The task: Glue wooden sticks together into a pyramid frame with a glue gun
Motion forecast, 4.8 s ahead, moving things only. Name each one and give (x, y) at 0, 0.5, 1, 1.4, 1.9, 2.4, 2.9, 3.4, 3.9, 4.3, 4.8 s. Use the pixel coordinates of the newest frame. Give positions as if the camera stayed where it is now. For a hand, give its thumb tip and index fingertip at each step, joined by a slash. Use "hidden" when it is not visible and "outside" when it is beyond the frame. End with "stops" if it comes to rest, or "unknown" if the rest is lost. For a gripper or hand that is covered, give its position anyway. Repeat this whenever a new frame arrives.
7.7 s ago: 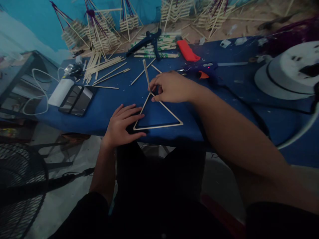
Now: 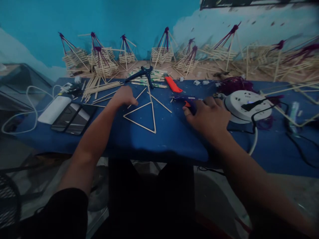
thin wooden stick: (138, 97) (132, 96) (165, 101) (162, 114) (160, 117) (158, 106) (152, 103) (153, 106) (156, 108) stops
left hand: (134, 104)/(131, 101) (136, 114)/(131, 119) (147, 129)/(148, 127) (149, 130)/(151, 130) (149, 130)/(150, 130) (149, 129)/(149, 130) (143, 88)/(139, 72) (148, 94)/(148, 81) (150, 96)/(151, 87) (148, 97)/(149, 87) (149, 98)/(154, 87)
right hand: (186, 108)/(192, 107) (144, 127)/(142, 126) (157, 114)/(158, 116) (156, 120)/(157, 122) (154, 120)/(157, 125) (152, 119)/(150, 120) (150, 119)/(147, 118) (150, 119)/(147, 119) (150, 120)/(147, 120) (150, 120)/(152, 123) (150, 125)/(154, 125)

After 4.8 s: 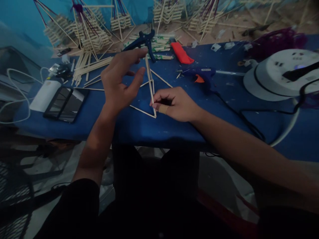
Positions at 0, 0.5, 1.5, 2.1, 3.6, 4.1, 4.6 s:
left hand: (143, 70)/(148, 50) (143, 79)/(149, 53) (144, 72)/(148, 51) (142, 71)/(148, 51) (141, 76)/(149, 53) (142, 75)/(147, 53) (143, 72)/(144, 53)

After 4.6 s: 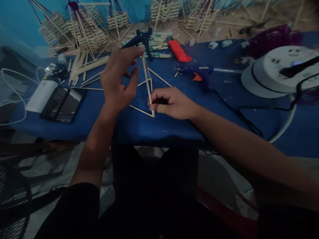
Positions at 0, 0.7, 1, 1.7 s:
left hand: (140, 70)/(141, 51) (134, 72)/(139, 54) (133, 70)/(140, 52) (132, 68)/(136, 50)
right hand: (147, 110)/(152, 108) (165, 28)/(168, 45) (160, 44)/(170, 61) (153, 57)/(155, 68)

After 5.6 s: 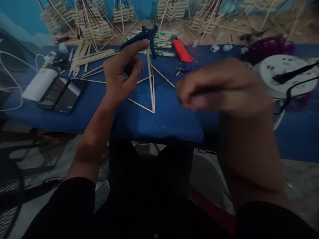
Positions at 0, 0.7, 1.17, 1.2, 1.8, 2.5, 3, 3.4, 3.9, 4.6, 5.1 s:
right hand: (175, 107)/(182, 108) (149, 102)/(152, 102) (148, 105)/(152, 102) (148, 105)/(152, 102) (150, 107)/(153, 103) stops

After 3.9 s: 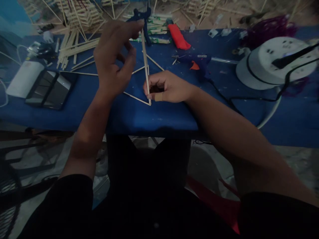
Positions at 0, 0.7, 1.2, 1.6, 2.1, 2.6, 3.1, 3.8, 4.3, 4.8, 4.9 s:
left hand: (132, 50)/(137, 27) (134, 56)/(138, 25) (134, 56)/(139, 27) (135, 56)/(128, 16) (136, 56)/(138, 26) (138, 54)/(137, 30) (136, 59)/(138, 25) (137, 59)/(137, 27) stops

